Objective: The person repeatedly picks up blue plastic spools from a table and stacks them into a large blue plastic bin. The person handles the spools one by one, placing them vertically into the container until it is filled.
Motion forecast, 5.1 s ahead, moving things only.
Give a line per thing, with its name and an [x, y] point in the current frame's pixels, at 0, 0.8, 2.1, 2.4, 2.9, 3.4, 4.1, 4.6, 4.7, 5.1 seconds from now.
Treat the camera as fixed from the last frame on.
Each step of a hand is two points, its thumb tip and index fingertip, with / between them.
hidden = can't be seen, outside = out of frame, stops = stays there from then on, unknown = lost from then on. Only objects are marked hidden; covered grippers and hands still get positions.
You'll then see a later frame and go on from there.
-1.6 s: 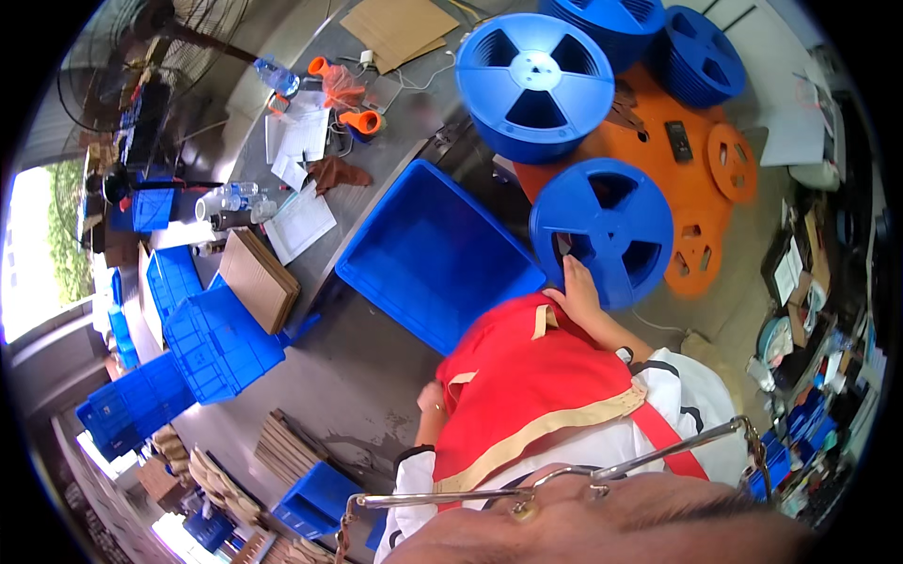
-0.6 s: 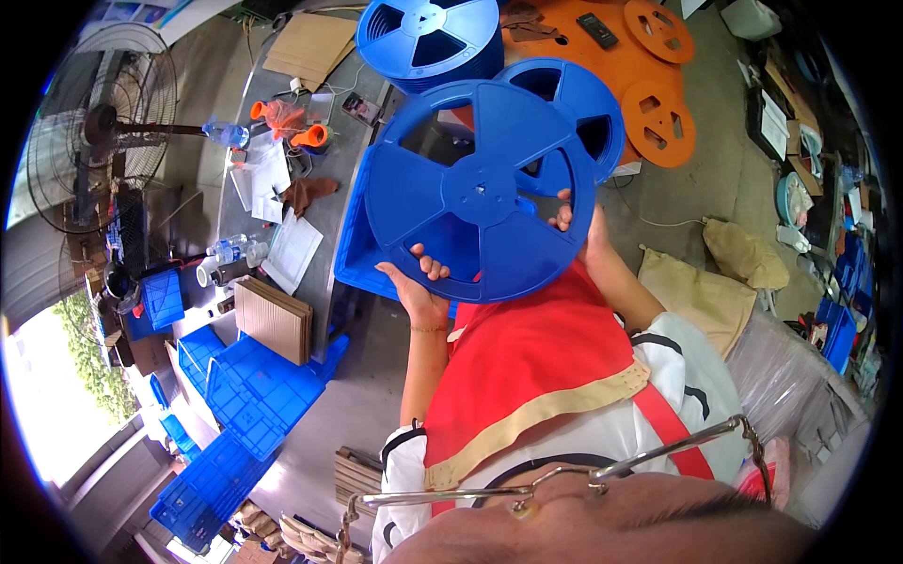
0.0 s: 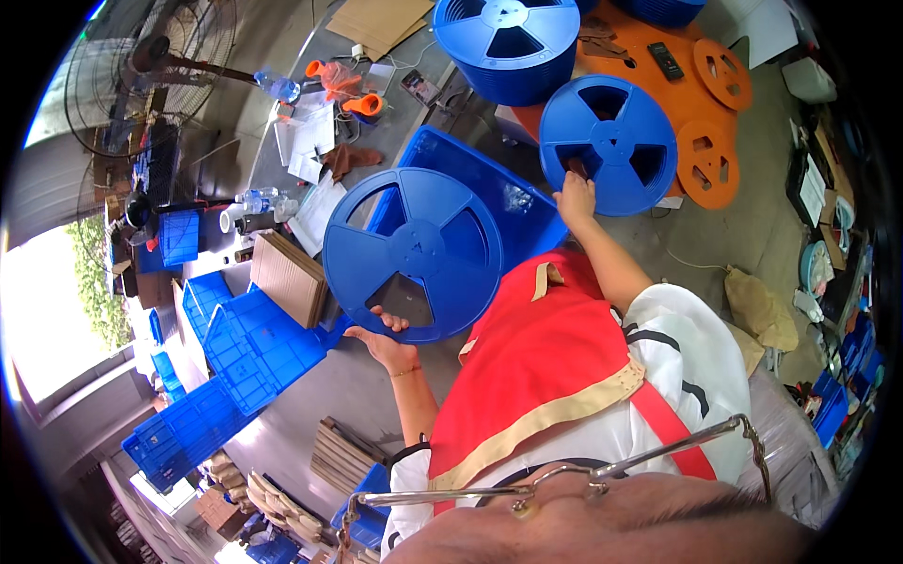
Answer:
blue plastic spool: [413, 254] [443, 237] hidden hidden hidden hidden hidden hidden hidden hidden
blue plastic spool: [610, 142] [511, 199] [447, 250] hidden hidden hidden hidden hidden hidden hidden
blue plastic spool: hidden [603, 153] [538, 178] [476, 230] [415, 286] [411, 293] hidden hidden hidden hidden
blue plastic spool: hidden hidden [605, 150] [605, 150] [605, 150] [597, 148] [475, 231] [404, 305] [401, 312] [417, 287]
blue plastic spool: hidden hidden hidden hidden hidden hidden [603, 150] [603, 150] [600, 150] [561, 162]
left hand: [343, 332]/[377, 308] [375, 279]/[411, 265] [385, 272]/[421, 259] [383, 289]/[413, 282] [366, 345]/[387, 338] [365, 333]/[384, 326] [375, 312]/[404, 292] [368, 338]/[377, 329] [364, 340]/[375, 328] [376, 310]/[389, 300]
right hand: [555, 193]/[570, 173] [618, 224]/[599, 225] [634, 222]/[620, 220] [580, 223]/[559, 229] [545, 171]/[556, 160] [553, 176]/[563, 162] [577, 226]/[557, 231] [558, 180]/[572, 165] [561, 191]/[571, 179] [614, 197]/[598, 194]

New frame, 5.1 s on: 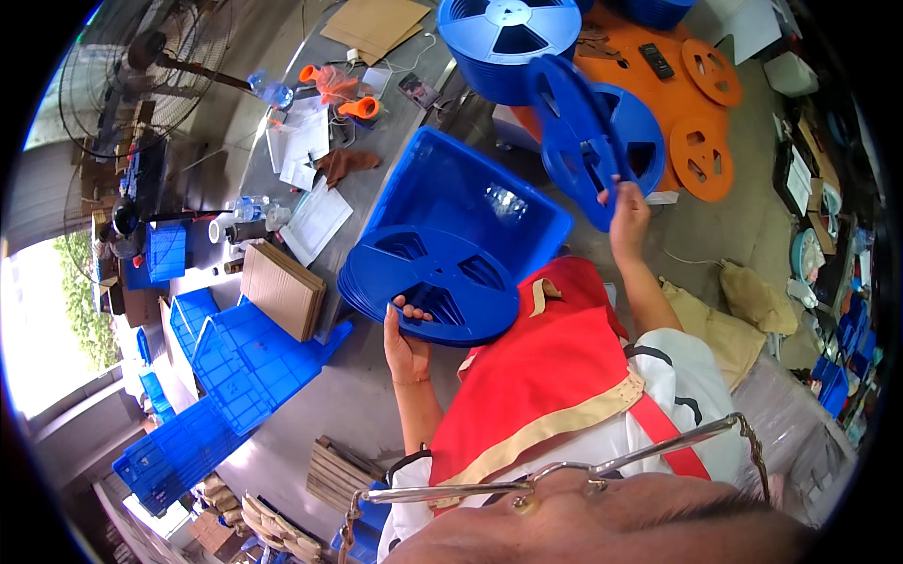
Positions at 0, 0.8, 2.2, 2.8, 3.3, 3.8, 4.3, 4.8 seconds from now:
blue plastic spool: [580, 144] [453, 249] hidden hidden hidden hidden hidden hidden
blue plastic spool: [614, 141] [614, 141] [488, 202] [436, 274] [438, 273] hidden hidden hidden
blue plastic spool: hidden hidden [605, 147] [605, 147] [582, 145] [496, 218] hidden hidden
bunch of blue plastic spools: hidden hidden hidden hidden hidden hidden [467, 204] [491, 188]
left hand: [385, 308]/[399, 298] [391, 324]/[397, 308] [388, 318]/[402, 290] [405, 338]/[404, 318] [403, 325]/[402, 308] [423, 293]/[436, 275] [460, 246]/[457, 244] [498, 207]/[497, 212]
right hand: [625, 182]/[608, 181] [530, 200]/[522, 209] [592, 207]/[576, 206] [553, 190]/[569, 171] [629, 186]/[615, 177] [590, 217]/[573, 213] [576, 196]/[578, 190] [570, 193]/[574, 175]

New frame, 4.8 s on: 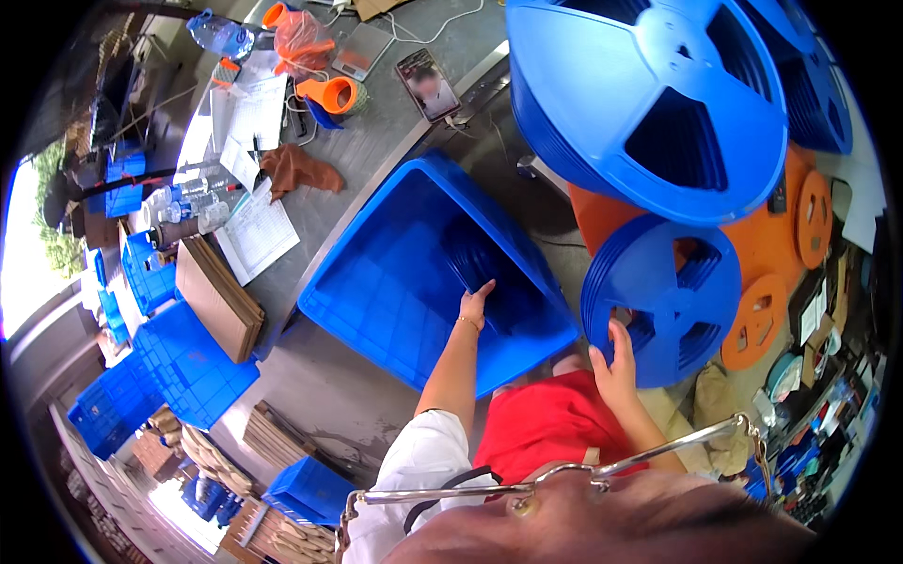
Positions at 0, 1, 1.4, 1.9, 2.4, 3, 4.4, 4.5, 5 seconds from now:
smartphone with pink case: [427, 85] [427, 85] [427, 85] [427, 85] [427, 85] [427, 85] [452, 109] [452, 108] [452, 99]
left hand: [494, 281]/[490, 278] [471, 301]/[483, 304] [475, 310]/[484, 316] [478, 340]/[487, 343] [476, 384]/[483, 386] [502, 426]/[510, 425] [515, 435]/[521, 435] stops
right hand: [595, 349]/[613, 322] [602, 344]/[620, 317] [594, 344]/[618, 314] [589, 334]/[614, 308] [592, 335]/[621, 312] [451, 137]/[484, 113] [487, 112]/[458, 117] [491, 110]/[461, 115] [488, 102]/[467, 105]

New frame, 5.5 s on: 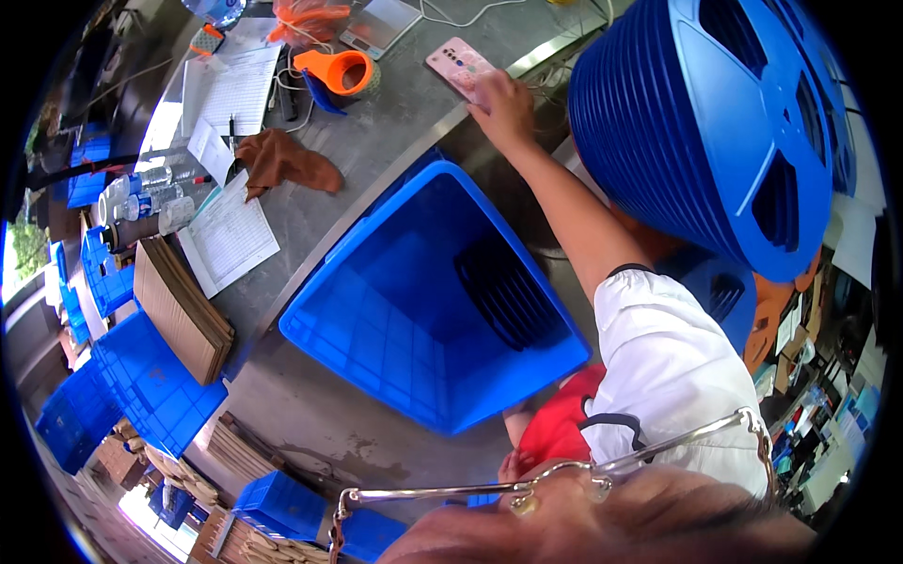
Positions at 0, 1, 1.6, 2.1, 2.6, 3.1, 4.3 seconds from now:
blue plastic spool: [694, 305] [686, 341] [562, 443] [527, 530] [538, 509] hidden hidden
blue plastic spool: hidden hidden [698, 346] [698, 346] [660, 417] [592, 514] [542, 535]
blue plastic spool: hidden hidden hidden hidden hidden [723, 391] [690, 399]
smartphone with pink case: [466, 70] [507, 94] stops
left hand: [514, 452]/[520, 449] [443, 460]/[446, 447] [403, 559]/[474, 541] outside/[400, 546] [451, 538]/[473, 496] [445, 563]/[461, 549] [436, 541]/[466, 506]
right hand: [475, 102]/[480, 82] [639, 405]/[661, 390] [667, 422]/[637, 422] [607, 353]/[625, 339] [700, 457]/[694, 463] [670, 442]/[644, 458] [724, 445]/[720, 442]

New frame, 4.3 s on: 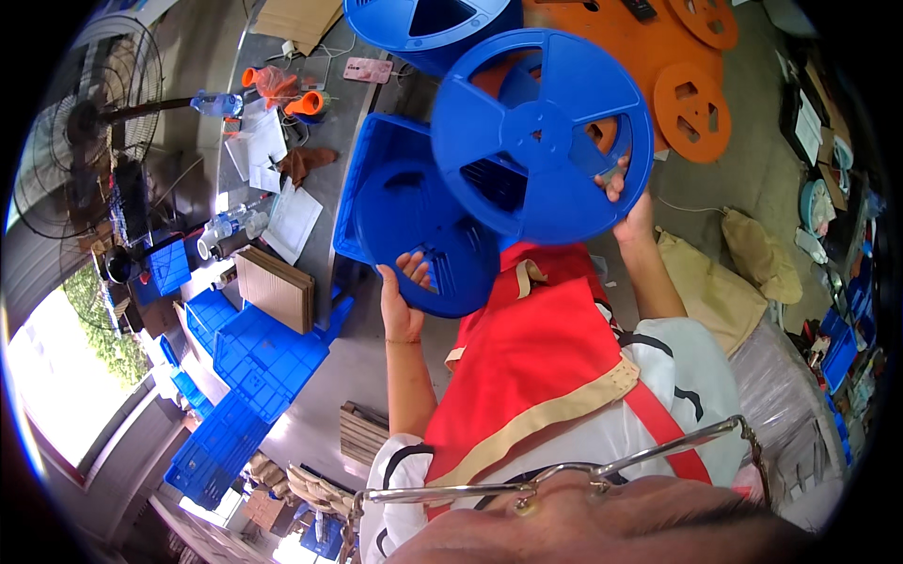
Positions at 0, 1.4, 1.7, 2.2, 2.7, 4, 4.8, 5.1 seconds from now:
blue plastic spool: [540, 137] [424, 267] [429, 245] hidden hidden hidden hidden hidden
blue plastic spool: hidden [542, 133] [512, 155] [459, 199] [418, 261] hidden hidden hidden
blue plastic spool: hidden [567, 117] [567, 117] [567, 117] [567, 117] [413, 209] [420, 254] hidden
blue plastic spool: [430, 8] [430, 8] [430, 8] [430, 8] [430, 8] [430, 8] [390, 16] [399, 138]
left hand: [378, 266]/[407, 255] [383, 295]/[395, 286] [388, 269]/[405, 262] [393, 282]/[398, 274] [401, 316]/[403, 309] [358, 331]/[358, 301] [374, 311]/[372, 289] [368, 301]/[372, 271]
right hand: [633, 166]/[619, 162] [523, 171]/[527, 157] [611, 164]/[587, 167] [552, 185]/[537, 189] [519, 166]/[532, 150] [505, 104]/[498, 106] outside/[499, 6] [514, 73]/[504, 88]

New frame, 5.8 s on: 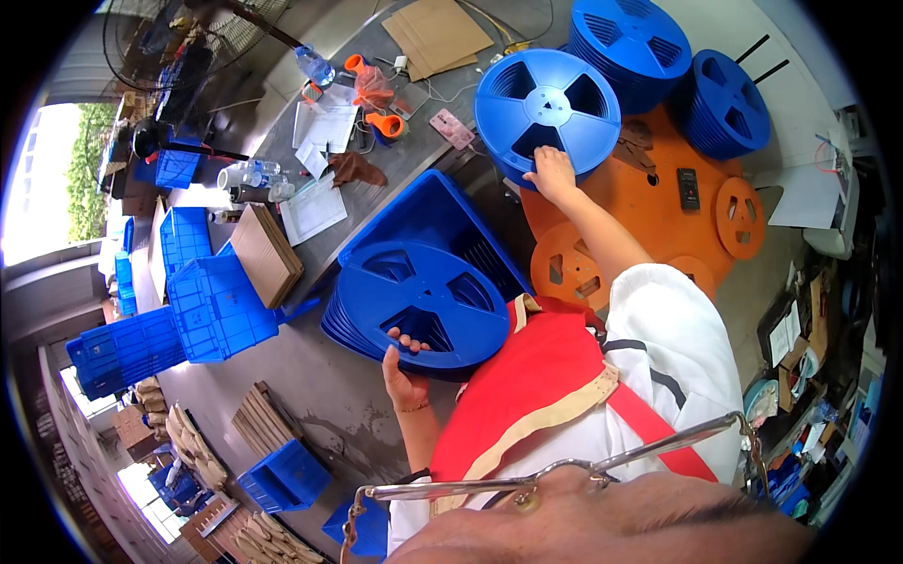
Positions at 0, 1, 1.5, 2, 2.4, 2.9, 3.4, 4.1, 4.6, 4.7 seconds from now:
blue plastic spool: [547, 111] [453, 273] [423, 318] [418, 308] hidden hidden hidden hidden hidden hidden
blue plastic spool: hidden [544, 112] [544, 112] [479, 161] [458, 263] [431, 298] [426, 301] hidden hidden hidden
blue plastic spool: hidden hidden hidden [538, 120] [538, 120] [538, 120] [524, 144] [417, 293] [399, 307] [395, 308]
left hand: [391, 347]/[394, 329] [411, 347]/[408, 326] [410, 350]/[409, 329] [406, 341]/[400, 325] [398, 353]/[405, 325] [402, 370]/[399, 346] [395, 355]/[397, 336] [358, 377]/[381, 347] [376, 357]/[380, 342] [389, 344]/[390, 328]
right hand: [529, 170]/[538, 153] [540, 216]/[531, 222] [528, 170]/[532, 156] [581, 163]/[564, 169] [556, 231]/[544, 241] [515, 173]/[526, 154] [605, 182]/[581, 183] [521, 269]/[507, 279] [489, 277]/[494, 270] [429, 327]/[436, 300]

